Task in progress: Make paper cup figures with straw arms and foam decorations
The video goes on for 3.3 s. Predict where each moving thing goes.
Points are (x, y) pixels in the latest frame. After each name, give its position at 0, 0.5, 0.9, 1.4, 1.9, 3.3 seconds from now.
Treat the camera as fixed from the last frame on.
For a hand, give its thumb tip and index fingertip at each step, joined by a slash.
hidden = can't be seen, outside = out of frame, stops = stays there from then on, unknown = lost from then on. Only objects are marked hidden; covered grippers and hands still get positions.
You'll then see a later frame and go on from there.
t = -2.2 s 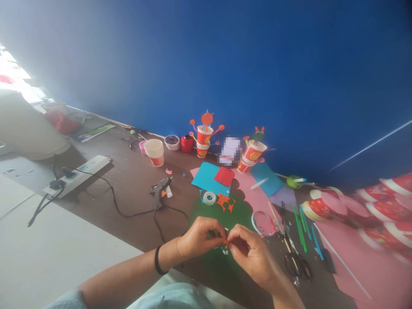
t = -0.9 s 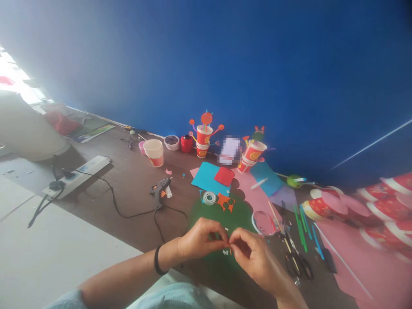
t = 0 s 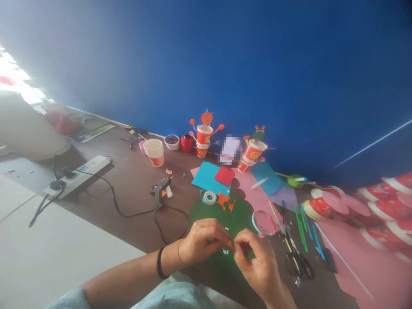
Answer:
left hand: (227, 242)/(230, 246) (226, 240)/(228, 244) (227, 243)/(234, 244) (228, 244)/(232, 244) (227, 241)/(232, 244) (236, 250)/(233, 245)

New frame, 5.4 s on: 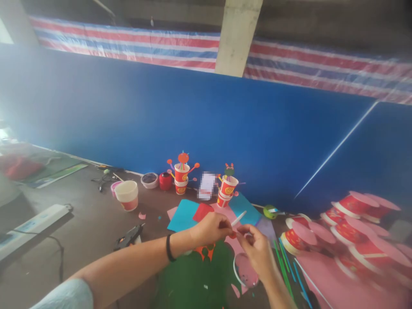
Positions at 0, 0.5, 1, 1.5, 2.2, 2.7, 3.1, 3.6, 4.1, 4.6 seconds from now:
small orange foam circle: (236, 232) (250, 188) (244, 183) (242, 184) (242, 184) (241, 183) (243, 183) stops
left hand: (234, 232)/(232, 235) (238, 181)/(240, 181) (240, 183)/(238, 179) (238, 186)/(236, 182) (242, 182)/(238, 184) (240, 184)/(237, 181) (241, 185)/(242, 180) (220, 181)/(215, 173) (220, 172)/(220, 175) (217, 168)/(217, 172)
right hand: (236, 232)/(237, 232) (252, 186)/(249, 190) (248, 182)/(246, 179) stops

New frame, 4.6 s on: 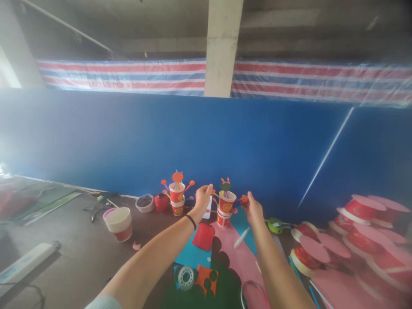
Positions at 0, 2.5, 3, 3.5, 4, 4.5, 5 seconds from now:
small white tape roll: (186, 277) (186, 277) (189, 276) (182, 276) (168, 286) stops
left hand: (213, 185)/(214, 189) (180, 260)/(176, 261) (190, 282)/(192, 265) (185, 282)/(189, 263) outside outside outside/(196, 307)

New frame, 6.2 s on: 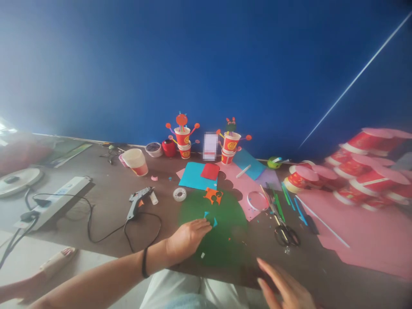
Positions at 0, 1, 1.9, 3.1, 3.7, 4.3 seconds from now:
black-handled scissors: (283, 230) (283, 230) (281, 217) (282, 228) (289, 224) (304, 223)
bunch of green, blue and white straws: (286, 203) (286, 203) (286, 203) (297, 198) (297, 223) (316, 209)
left hand: (201, 236)/(214, 230) (225, 263)/(231, 230) (217, 253)/(230, 226) unknown

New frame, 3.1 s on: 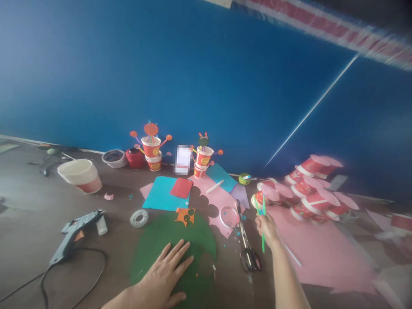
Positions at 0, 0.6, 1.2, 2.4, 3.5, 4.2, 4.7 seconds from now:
black-handled scissors: (248, 251) (254, 249) (266, 251) stops
bunch of green, blue and white straws: (263, 219) (261, 246) (277, 230) (196, 224) (193, 225) stops
right hand: (252, 214)/(254, 213) (253, 246)/(259, 249) (272, 228)/(271, 229) (205, 210)/(193, 217) (194, 227)/(191, 220) (195, 221)/(189, 217) (191, 225)/(184, 221)

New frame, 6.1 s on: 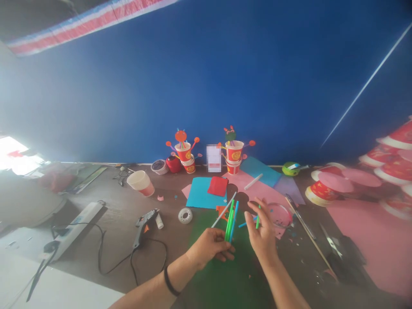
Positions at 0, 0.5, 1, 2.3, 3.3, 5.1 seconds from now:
black-handled scissors: (340, 255) (340, 255) (340, 255) (340, 255) (340, 255) (332, 251)
bunch of green, blue and white straws: (231, 223) (232, 228) (233, 227) (234, 222) (244, 218) (223, 249)
short blue straw: (245, 224) (251, 217) stops
left hand: (234, 246)/(231, 246) (237, 249)/(236, 249) (237, 248)/(239, 247) (233, 238)/(233, 244) (234, 223)/(233, 223) (234, 235)/(241, 237)
right hand: (248, 213)/(247, 203) (231, 222)/(236, 235) (231, 223)/(235, 235) (229, 223)/(227, 226) (243, 213)/(240, 214) (329, 266)/(325, 258)

